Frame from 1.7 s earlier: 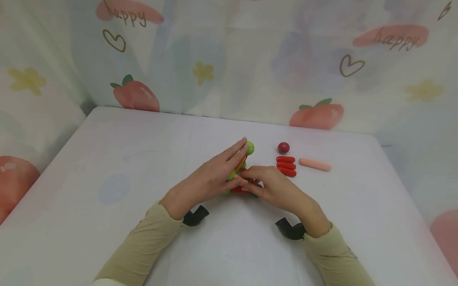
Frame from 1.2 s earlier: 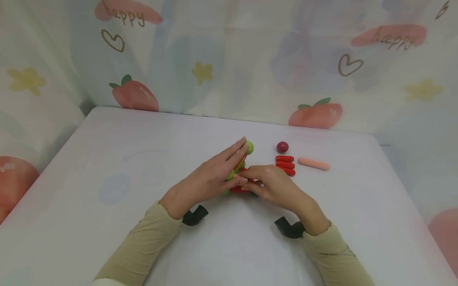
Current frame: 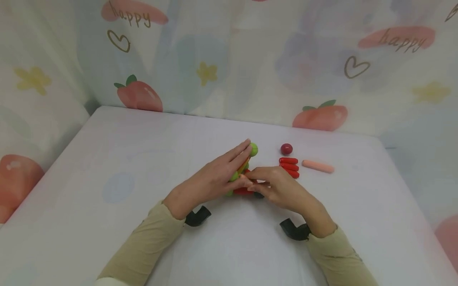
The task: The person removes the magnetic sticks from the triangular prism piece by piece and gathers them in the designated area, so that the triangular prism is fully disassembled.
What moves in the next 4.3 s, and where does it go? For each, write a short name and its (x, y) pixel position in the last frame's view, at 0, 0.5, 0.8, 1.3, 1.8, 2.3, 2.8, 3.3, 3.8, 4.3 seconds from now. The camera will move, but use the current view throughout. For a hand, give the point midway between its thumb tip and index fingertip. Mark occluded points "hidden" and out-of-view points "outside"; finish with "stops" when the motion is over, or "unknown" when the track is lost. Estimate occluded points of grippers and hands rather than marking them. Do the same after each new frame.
long peach magnetic stick: (246, 179) (251, 176) (270, 164) (306, 152) (315, 155) (314, 165) (314, 168) stops
right hand: (253, 186) (258, 183) (276, 170) (309, 154) (316, 154) (315, 165) (321, 165) (318, 166) (309, 164) (298, 162)

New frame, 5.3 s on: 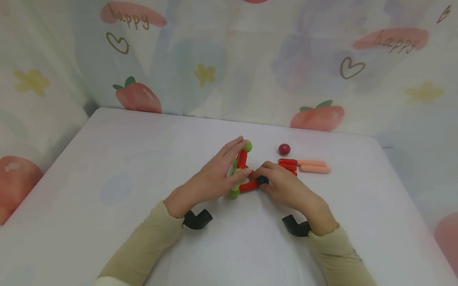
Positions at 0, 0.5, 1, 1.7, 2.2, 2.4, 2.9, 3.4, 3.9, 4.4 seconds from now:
green magnetic ball: (237, 174) (245, 176) (257, 172) (264, 167) (267, 166) (269, 162) (295, 150) (299, 149) (298, 150) (297, 153)
lime green magnetic stick: hidden hidden (250, 183) (258, 178) stops
dark blue magnetic ball: (263, 181) (256, 171) (249, 160) (242, 157) stops
red magnetic stick: (248, 186) (248, 180) (247, 174) stops
left hand: (257, 156) (249, 147) (244, 160) (253, 169) stops
right hand: (265, 183) (250, 175) (259, 176) (262, 169) (265, 164) (268, 162) (295, 149) (300, 150) stops

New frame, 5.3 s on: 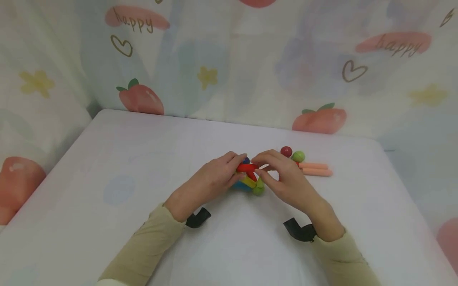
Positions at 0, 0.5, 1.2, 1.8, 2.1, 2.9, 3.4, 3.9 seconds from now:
red magnetic stick: (248, 168) (246, 169) (259, 161) (282, 154) (288, 164) (289, 172) (287, 178) (285, 180)
right hand: (261, 169) (252, 171) (264, 164) (286, 158) (293, 165) (295, 175) (291, 181) (291, 181)

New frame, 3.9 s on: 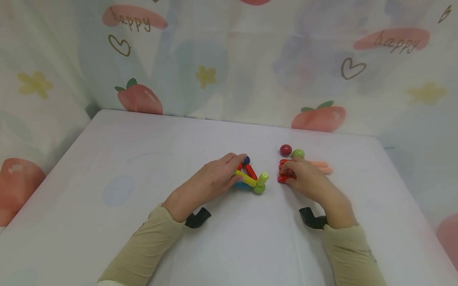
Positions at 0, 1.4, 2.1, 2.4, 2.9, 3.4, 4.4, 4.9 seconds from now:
lime green magnetic stick: (263, 179) (262, 179) (264, 176) (265, 175) (263, 175) (267, 172) (287, 177) (289, 181)
left hand: (252, 169) (251, 173) (251, 176) (251, 176) (252, 176) (252, 176) (252, 179) (248, 188)
right hand: (291, 179) (268, 182) (269, 181) (269, 179) (267, 175) (270, 173) (292, 182) (293, 185)

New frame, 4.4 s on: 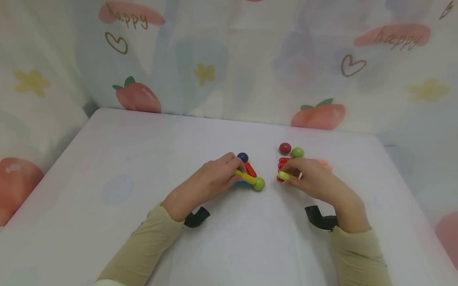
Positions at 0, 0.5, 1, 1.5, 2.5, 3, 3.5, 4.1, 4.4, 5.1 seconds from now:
magnetic stick and ball structure: (246, 175) (245, 180) (240, 180) (239, 179) (234, 177) hidden hidden hidden hidden hidden
lime green magnetic stick: (286, 176) (288, 180) (285, 184) (288, 184) (297, 184) stops
dark blue magnetic ball: (243, 157) (247, 163) (261, 167) (264, 171) (261, 180) (261, 181) (262, 181) (261, 180) hidden hidden
red magnetic stick: (250, 170) (252, 176) (256, 180) (257, 182) (248, 188) stops
left hand: (250, 177) (246, 187) (230, 176) (223, 176) (251, 184) unknown
right hand: (291, 181) (292, 184) (292, 184) (279, 174) (261, 185) stops

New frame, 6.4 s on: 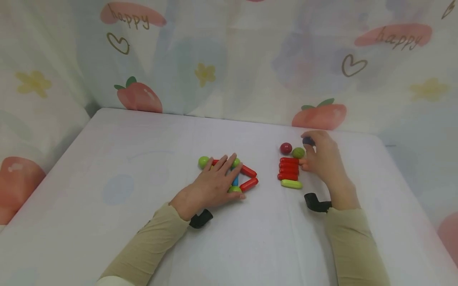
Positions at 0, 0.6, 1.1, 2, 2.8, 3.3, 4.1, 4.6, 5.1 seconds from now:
right hand: (311, 143) (309, 143) (310, 145) (303, 145) (253, 188) (251, 194) (251, 195) (251, 195) (256, 194)

